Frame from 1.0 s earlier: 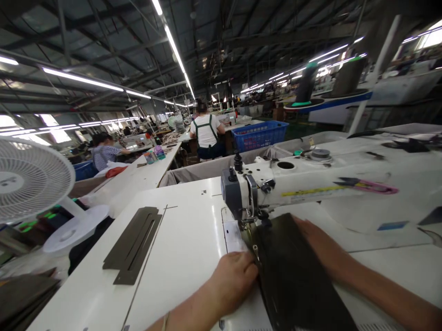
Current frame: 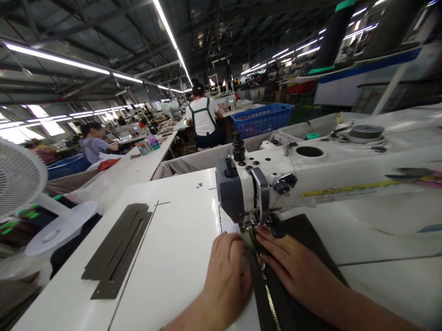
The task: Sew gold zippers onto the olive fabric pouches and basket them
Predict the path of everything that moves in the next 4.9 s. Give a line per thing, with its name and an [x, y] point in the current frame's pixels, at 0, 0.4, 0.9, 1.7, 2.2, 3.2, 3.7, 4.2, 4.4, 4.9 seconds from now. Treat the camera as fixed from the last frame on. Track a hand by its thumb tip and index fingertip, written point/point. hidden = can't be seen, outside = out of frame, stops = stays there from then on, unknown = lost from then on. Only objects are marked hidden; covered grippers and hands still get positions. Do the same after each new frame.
olive pouch with gold zipper and slotted trim: [294, 271] [302, 282] [302, 285] [307, 278] [301, 267] [285, 245] [285, 247] [284, 248] [289, 246] [292, 238]
left hand: [244, 265]/[252, 250] [253, 259]/[262, 256] [253, 258]/[260, 253] [258, 285]/[266, 271] [258, 277]/[263, 266] [247, 244]/[252, 244] [250, 248]/[255, 242] [250, 250]/[256, 244] [251, 262]/[260, 259] [252, 253]/[257, 251]
right hand: [272, 251]/[257, 238] [270, 255]/[253, 237] [268, 251]/[252, 236] outside/[270, 312] [270, 279]/[257, 253] [268, 236]/[252, 237] [260, 228]/[257, 233] [261, 229]/[258, 230] [267, 273]/[251, 254] [264, 255]/[246, 243]

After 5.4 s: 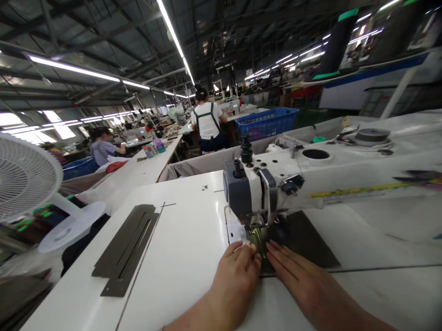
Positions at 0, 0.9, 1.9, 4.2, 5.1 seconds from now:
olive pouch with gold zipper and slotted trim: [294, 242] [288, 229] [283, 229] [301, 272] [310, 272]
left hand: [261, 264]/[264, 263] [255, 243]/[259, 245] [250, 242]/[254, 244] [252, 248]/[255, 244] [255, 242]/[256, 243]
right hand: [291, 273]/[268, 260] [276, 239]/[255, 234] [266, 235]/[258, 236] unknown

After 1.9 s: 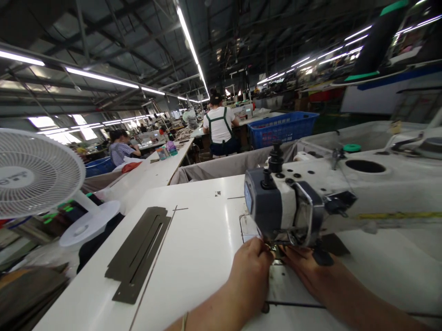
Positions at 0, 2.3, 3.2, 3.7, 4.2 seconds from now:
olive pouch with gold zipper and slotted trim: [311, 248] [340, 305] [351, 307] [344, 299] [344, 295]
left hand: [270, 258]/[275, 261] [275, 267]/[278, 263] [277, 260]/[277, 260] [273, 251]/[274, 257] [275, 257]/[276, 261]

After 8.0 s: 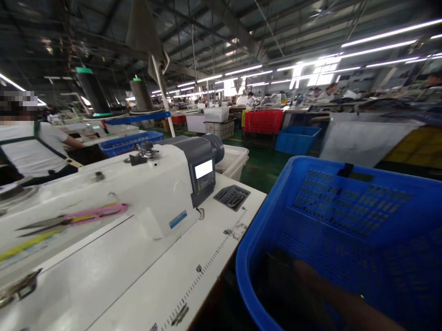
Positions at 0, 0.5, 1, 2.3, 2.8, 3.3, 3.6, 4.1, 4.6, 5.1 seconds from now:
olive pouch with gold zipper: hidden [331, 257] outside outside outside outside outside outside outside outside

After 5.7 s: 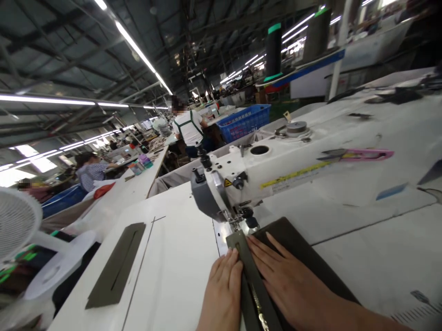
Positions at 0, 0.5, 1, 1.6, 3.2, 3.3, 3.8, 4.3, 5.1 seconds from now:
olive pouch with gold zipper: [294, 274] [285, 277] [275, 242] [278, 246] [279, 240] [283, 248] [280, 245] [278, 241] [271, 230]
olive slotted trim strip: [251, 283] [251, 290] [250, 256] [251, 261] [250, 260] [251, 267] [253, 268] [250, 262] [244, 237]
left hand: [236, 278]/[244, 262] [242, 282]/[246, 266] [241, 251]/[246, 244] [241, 252]/[246, 245] [248, 268]/[252, 262] [246, 271]/[252, 265] [253, 273]/[253, 267] [247, 261]/[250, 259] [238, 253]/[244, 243]
right hand: [262, 275]/[238, 251] [266, 278]/[240, 259] [261, 253]/[239, 237] [264, 256]/[241, 239] unknown

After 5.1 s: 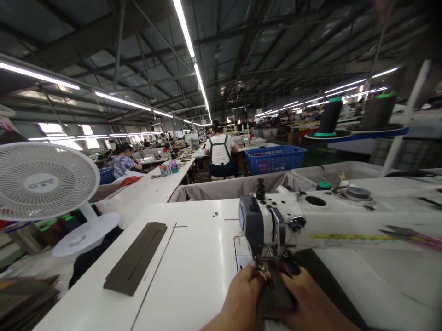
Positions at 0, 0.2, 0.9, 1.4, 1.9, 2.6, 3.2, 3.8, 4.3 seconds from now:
olive slotted trim strip: [274, 279] [272, 275] [277, 288] [280, 289] [281, 288] [279, 286] [278, 285] [276, 281] [279, 284]
left hand: [263, 294]/[271, 284] [260, 302]/[270, 282] [277, 295]/[272, 297] [278, 305]/[280, 308] [278, 303]/[284, 301] [277, 306]/[281, 306] [276, 310]/[281, 308] [267, 314]/[276, 290] [275, 307]/[282, 304]
right hand: [277, 305]/[264, 283] [276, 289]/[265, 288] [279, 275]/[277, 285] [282, 271]/[281, 280] [280, 265]/[282, 275] [279, 265]/[282, 274] [275, 262]/[280, 258] [287, 285]/[279, 279] [300, 316]/[273, 294]

